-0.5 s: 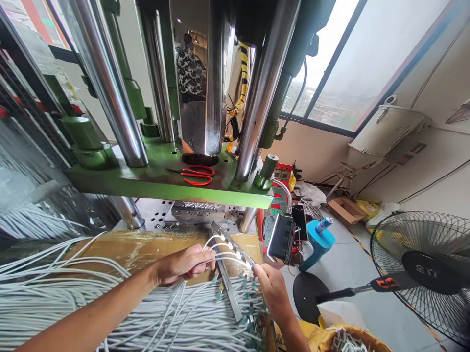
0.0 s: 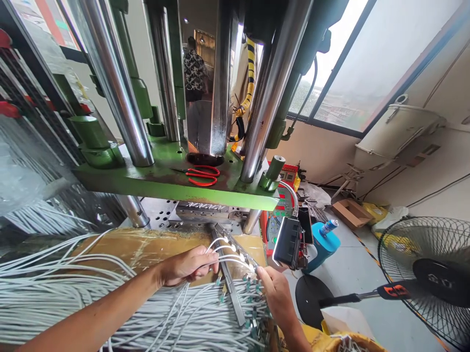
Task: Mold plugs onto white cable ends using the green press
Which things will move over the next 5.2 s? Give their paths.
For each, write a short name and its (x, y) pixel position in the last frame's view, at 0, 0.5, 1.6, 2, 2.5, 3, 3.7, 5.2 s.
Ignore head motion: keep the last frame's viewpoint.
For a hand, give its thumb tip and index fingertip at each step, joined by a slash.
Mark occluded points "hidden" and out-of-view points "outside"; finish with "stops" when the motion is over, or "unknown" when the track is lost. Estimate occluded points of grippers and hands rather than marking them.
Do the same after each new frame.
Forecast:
bunch of white cables with molded plugs: (218, 253) (207, 276) (201, 266) (200, 261) (198, 259) (198, 259) (80, 214) hidden
metal jig bar: (231, 286) (231, 286) (231, 286) (231, 286) (231, 286) (231, 286) (231, 286) (211, 207)
bunch of white cables with bare connectors: hidden hidden hidden hidden hidden hidden (192, 286) (197, 237)
left hand: (220, 255)/(214, 270) (210, 276)/(201, 302) (209, 267)/(197, 291) (209, 265)/(201, 283) (211, 260)/(202, 276) (210, 260)/(203, 277) (55, 205)/(56, 213) (190, 204)/(187, 199)
right hand: (260, 268)/(262, 286) (248, 272)/(246, 266) (229, 275)/(225, 266) (225, 277)/(223, 266) (227, 274)/(220, 270) (228, 269)/(220, 270) (249, 243)/(252, 235) (216, 211)/(219, 203)

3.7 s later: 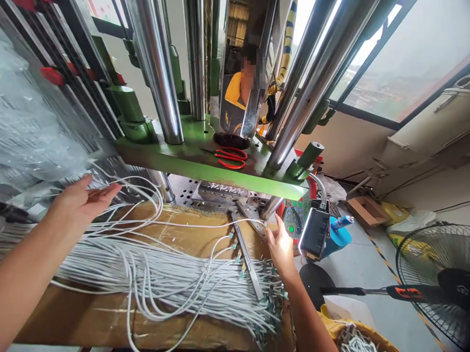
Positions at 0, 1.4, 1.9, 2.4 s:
metal jig bar: (247, 258) (232, 192) hidden hidden
bunch of white cables with bare connectors: (214, 261) (217, 218) (219, 214) (218, 214)
left hand: (97, 176)/(99, 183) (211, 186)/(208, 181) (216, 189)/(214, 185) (213, 190)/(212, 186)
right hand: (268, 230)/(270, 222) (236, 195)/(239, 188) unknown

